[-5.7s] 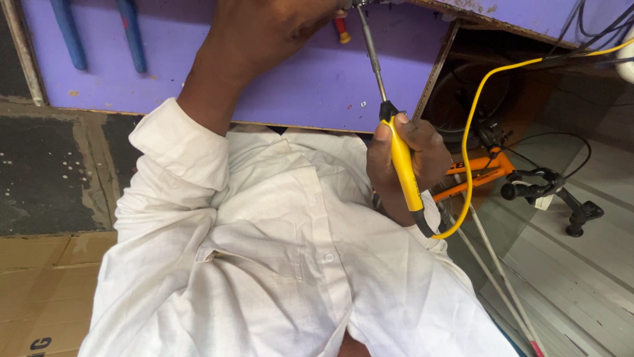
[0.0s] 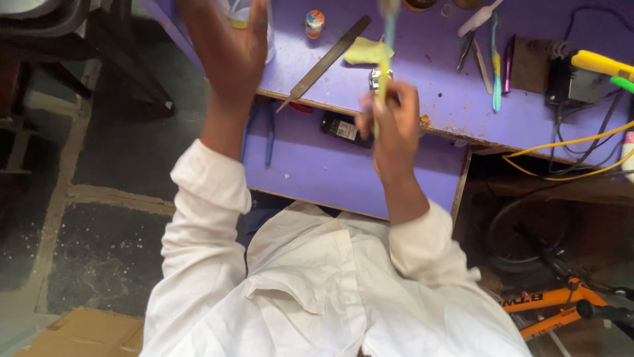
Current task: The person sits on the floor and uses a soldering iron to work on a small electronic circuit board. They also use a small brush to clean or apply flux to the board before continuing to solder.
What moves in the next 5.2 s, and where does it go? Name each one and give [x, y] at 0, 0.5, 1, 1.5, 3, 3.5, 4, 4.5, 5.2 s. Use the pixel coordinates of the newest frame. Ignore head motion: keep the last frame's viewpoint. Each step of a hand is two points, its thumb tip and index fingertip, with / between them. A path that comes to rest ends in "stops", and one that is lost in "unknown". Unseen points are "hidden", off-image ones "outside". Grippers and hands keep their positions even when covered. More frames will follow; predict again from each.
small blue circuit board: [378, 79] [383, 94] [387, 115] [408, 125] [392, 242] [391, 252] [402, 250] [399, 243] [399, 244]
teal and yellow toothbrush: [383, 64] [435, 193] [461, 241] [510, 333] [445, 255] [416, 249] [416, 251] [494, 242] [451, 256]
clear plastic spray bottle: [243, 22] [267, 60] stops
left hand: [270, 6]/outside [364, 125]/[403, 111] [371, 128]/[397, 109] [410, 145]/[410, 110] [408, 253]/[408, 245] [404, 261]/[405, 241] [417, 266]/[418, 240] [415, 255]/[415, 256] [414, 252]/[408, 261]
right hand: [379, 104]/[383, 89] [436, 200]/[428, 193] outside outside [445, 269]/[455, 248] [413, 261]/[427, 243] [409, 253]/[414, 242] [488, 252]/[493, 232] [459, 272]/[462, 250]

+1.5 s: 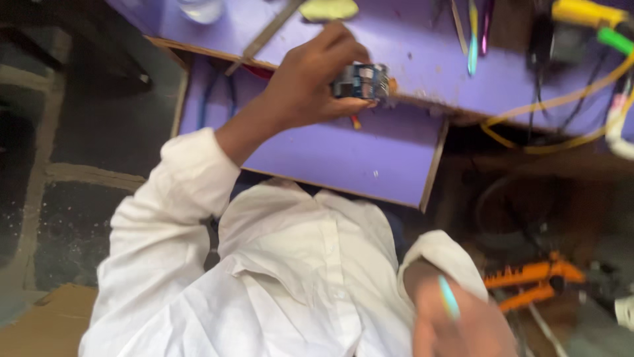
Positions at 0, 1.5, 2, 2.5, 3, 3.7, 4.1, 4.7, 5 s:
small blue circuit board: [361, 82] [341, 209] [341, 219] [351, 216] [349, 209] [349, 210] [353, 218] [347, 206] [349, 201]
teal and yellow toothbrush: [449, 297] [397, 222] [367, 216] [360, 216] [449, 208] [406, 224] [369, 211] [419, 190] [412, 192]
left hand: [364, 105]/[360, 64] [357, 219]/[360, 212] [357, 228]/[358, 208] [368, 233]/[369, 206] [365, 222]/[367, 223] [365, 219]/[360, 229] [365, 227]/[364, 224] [364, 207]/[362, 211] [364, 203]/[364, 210]
right hand: outside/[491, 331] [395, 236]/[409, 215] [363, 228]/[378, 210] [354, 218]/[358, 206] [440, 217]/[450, 198] [411, 239]/[418, 217] [364, 217]/[373, 204] [418, 189]/[422, 189] [422, 200]/[419, 192]

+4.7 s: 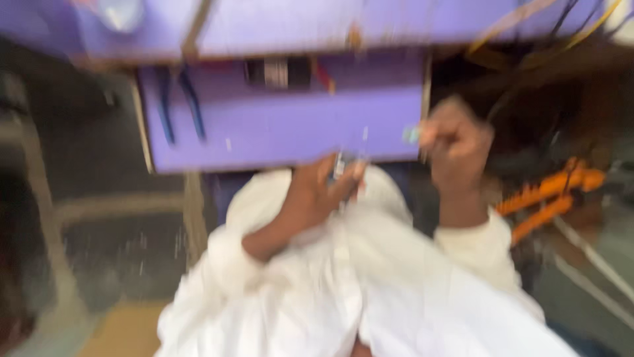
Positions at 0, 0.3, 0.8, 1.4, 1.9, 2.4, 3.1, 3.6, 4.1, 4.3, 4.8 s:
small blue circuit board: [342, 173] [342, 168] [343, 169] [338, 167] [339, 174] [338, 172] [329, 159] [327, 160] [328, 168] [328, 165] [324, 171]
teal and yellow toothbrush: [414, 135] [408, 140] [410, 154] [389, 148] [380, 146] [378, 145] [372, 147] [369, 149] [374, 160] [373, 175] [382, 191]
left hand: [360, 169]/[359, 173] [359, 166]/[361, 173] [360, 168]/[362, 171] [358, 167]/[357, 164] [339, 154]/[354, 163] [342, 157]/[353, 160] [342, 157]/[342, 158] [338, 157]/[343, 156] [333, 158]/[346, 155] [331, 159]/[345, 154] [334, 169]/[345, 162]
right hand: [413, 135]/[418, 133] [420, 146]/[414, 137] [375, 169]/[377, 147] [354, 153]/[357, 147] [352, 152]/[355, 149] [352, 147]/[354, 148] [346, 143]/[347, 142] [345, 145]/[345, 144] [342, 159]/[342, 148] [335, 162]/[338, 151] [332, 178]/[348, 163]

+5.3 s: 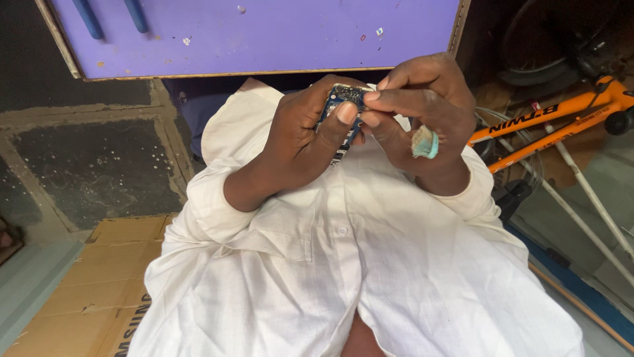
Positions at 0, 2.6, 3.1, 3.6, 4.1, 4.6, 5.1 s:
yellow soldering iron: hidden hidden hidden hidden outside outside [580, 16]
small blue circuit board: [342, 114] [340, 97] [340, 103] [326, 76] [321, 74] [320, 97] [327, 103]
left hand: [348, 110]/[368, 103] [346, 64]/[360, 79] [350, 80]/[360, 84] [326, 40]/[340, 54] [319, 41]/[333, 59] [321, 71]/[330, 83] [332, 82]/[333, 95]
right hand: [361, 120]/[376, 98] outside unknown

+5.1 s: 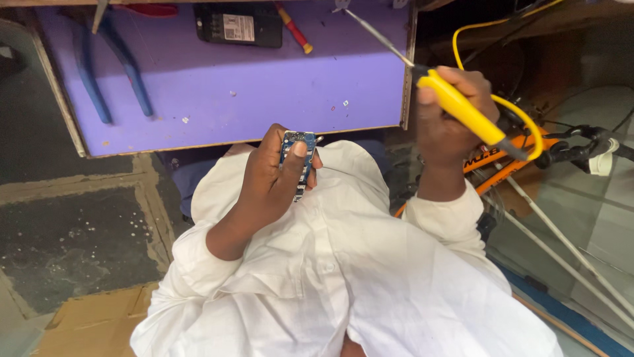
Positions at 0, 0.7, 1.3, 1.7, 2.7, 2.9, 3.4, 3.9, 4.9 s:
yellow soldering iron: [448, 97] [439, 66] [492, 83] [563, 229] [550, 234] [563, 231] [552, 230] [523, 220] [505, 218]
small blue circuit board: [298, 159] [297, 155] [299, 153] [321, 170] [337, 175] [338, 174] [339, 173] [337, 171] [332, 170]
left hand: [301, 145]/[303, 153] [302, 147]/[303, 152] [308, 151]/[305, 150] [335, 180]/[323, 165] [353, 186]/[335, 173] [354, 185]/[338, 171] [354, 184]/[338, 167] [352, 181]/[335, 158] [350, 175]/[333, 164]
right hand: [422, 88]/[445, 74] [402, 43]/[424, 31] [453, 75]/[476, 56] [555, 240]/[555, 218] [556, 250]/[561, 240] [564, 240]/[567, 230] [558, 237]/[570, 232] [514, 238]/[529, 227] [491, 231]/[507, 215]

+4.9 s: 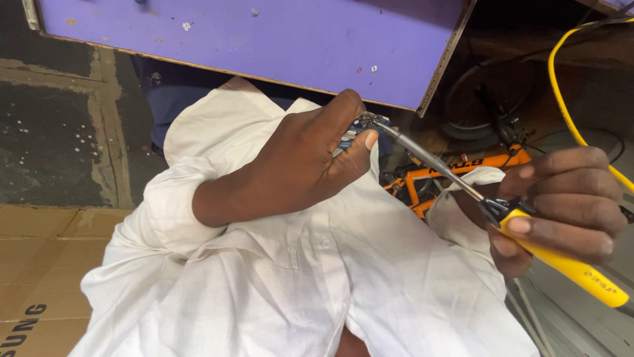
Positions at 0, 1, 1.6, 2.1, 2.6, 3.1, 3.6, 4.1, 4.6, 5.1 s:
yellow soldering iron: [522, 228] [527, 233] [521, 227] [516, 228] [514, 227] [513, 223] [529, 237] [546, 244] [532, 236] [520, 215]
small blue circuit board: [355, 133] [357, 129] [355, 127] [355, 128] [353, 128] [352, 126] [355, 132] [359, 130] [359, 129] [347, 115]
left hand: [375, 144]/[357, 126] [374, 139]/[355, 132] [374, 139]/[355, 134] [375, 139]/[354, 129] [372, 139]/[351, 127] [370, 137]/[351, 123] [375, 145]/[357, 131] [378, 144]/[363, 139] [380, 144]/[365, 137] [371, 123]/[358, 124]
right hand: [503, 238]/[525, 225] [505, 246]/[524, 233] [499, 239]/[520, 226] [496, 235]/[512, 222] [491, 241]/[503, 226] [494, 231]/[509, 223] [516, 241]/[529, 235] [531, 264]/[548, 248] [507, 246]/[527, 237] [496, 229]/[513, 208]

